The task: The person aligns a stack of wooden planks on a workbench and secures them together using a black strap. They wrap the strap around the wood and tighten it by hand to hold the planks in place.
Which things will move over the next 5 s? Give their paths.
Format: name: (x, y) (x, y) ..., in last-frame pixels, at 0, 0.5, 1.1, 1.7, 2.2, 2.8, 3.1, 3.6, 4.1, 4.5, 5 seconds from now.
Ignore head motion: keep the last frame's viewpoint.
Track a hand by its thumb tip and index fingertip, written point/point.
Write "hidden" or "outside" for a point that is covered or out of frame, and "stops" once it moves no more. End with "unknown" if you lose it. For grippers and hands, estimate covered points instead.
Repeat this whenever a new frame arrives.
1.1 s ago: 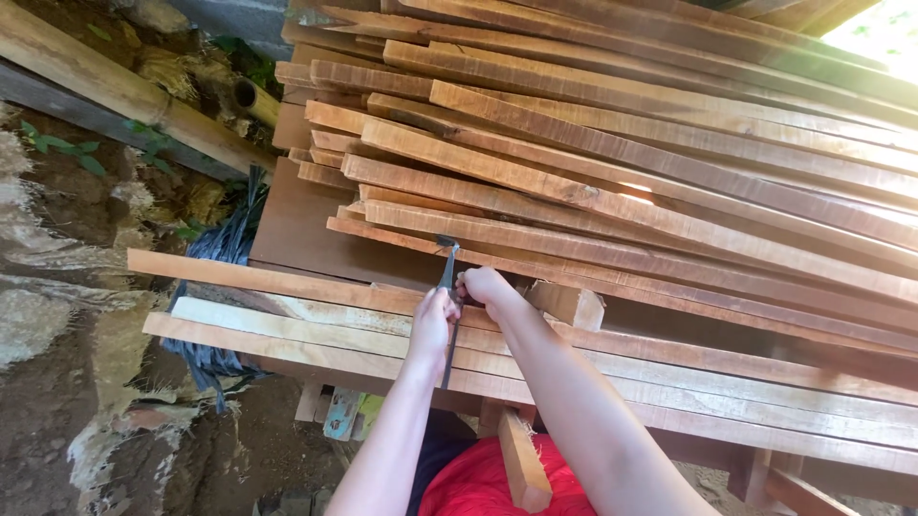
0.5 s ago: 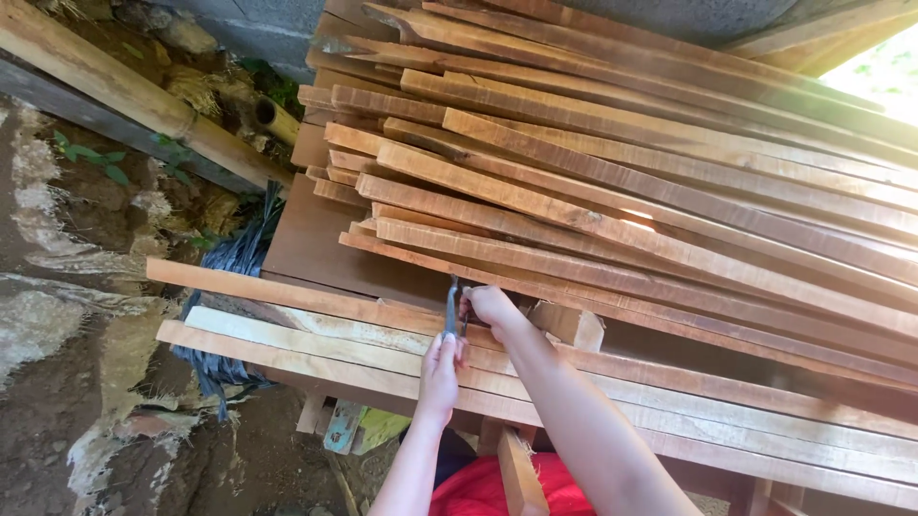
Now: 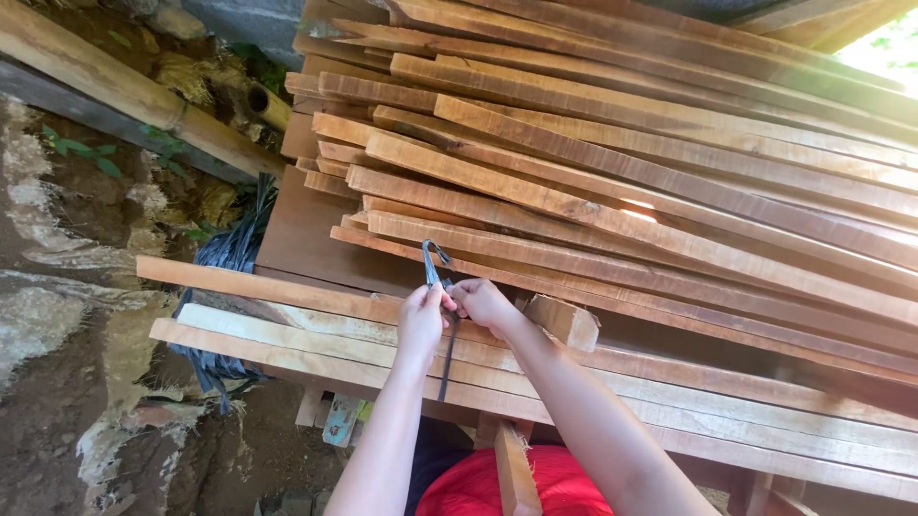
left hand: (435, 282)/(449, 301) (439, 271)/(442, 284) (445, 307)/(444, 305) (447, 299)/(444, 306) (442, 296)/(438, 298) (447, 300)/(440, 302) (445, 298)/(440, 300) (444, 299)/(440, 298) (435, 294)/(432, 295) (437, 296)/(429, 295) (447, 303)/(443, 305)
right hand: (447, 287)/(446, 303) (451, 289)/(450, 300) (449, 294)/(444, 304) (452, 291)/(446, 301) (448, 304)/(446, 298) (454, 303)/(454, 297) (456, 302)/(454, 300) (449, 309)/(459, 302) (464, 345)/(476, 346) (444, 315)/(456, 305) (457, 282)/(451, 292)

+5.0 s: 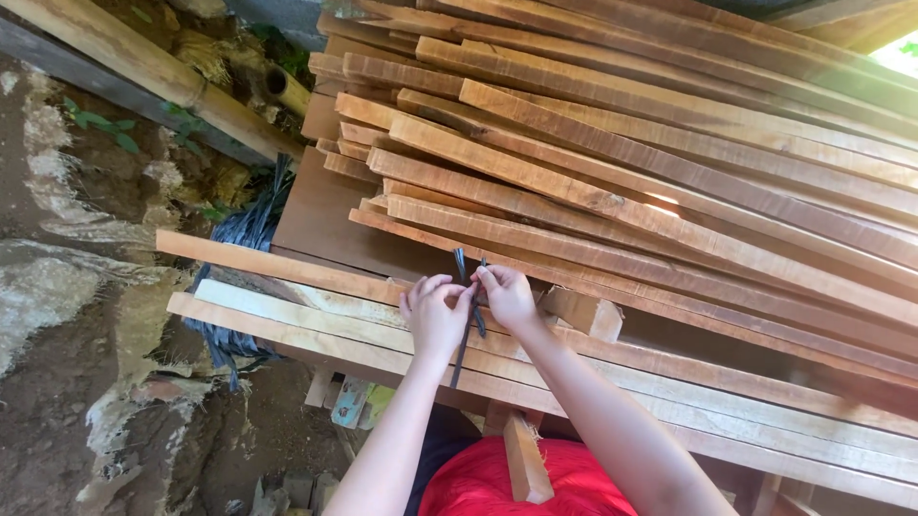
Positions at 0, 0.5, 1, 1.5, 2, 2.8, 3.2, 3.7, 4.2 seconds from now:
left hand: (471, 293)/(466, 295) (479, 301)/(476, 302) (476, 305)/(476, 303) (383, 335)/(329, 334) (383, 350)/(404, 343) (389, 344)/(413, 337) (425, 347)/(444, 339) (423, 340)/(447, 337) (415, 348)/(406, 353)
right hand: (479, 273)/(472, 283) (481, 263)/(474, 275) (479, 262)/(477, 272) (459, 302)/(475, 289) (441, 312)/(471, 302) (442, 310)/(478, 315) (446, 304)/(487, 294) (437, 306)/(487, 303) (451, 333)/(475, 284)

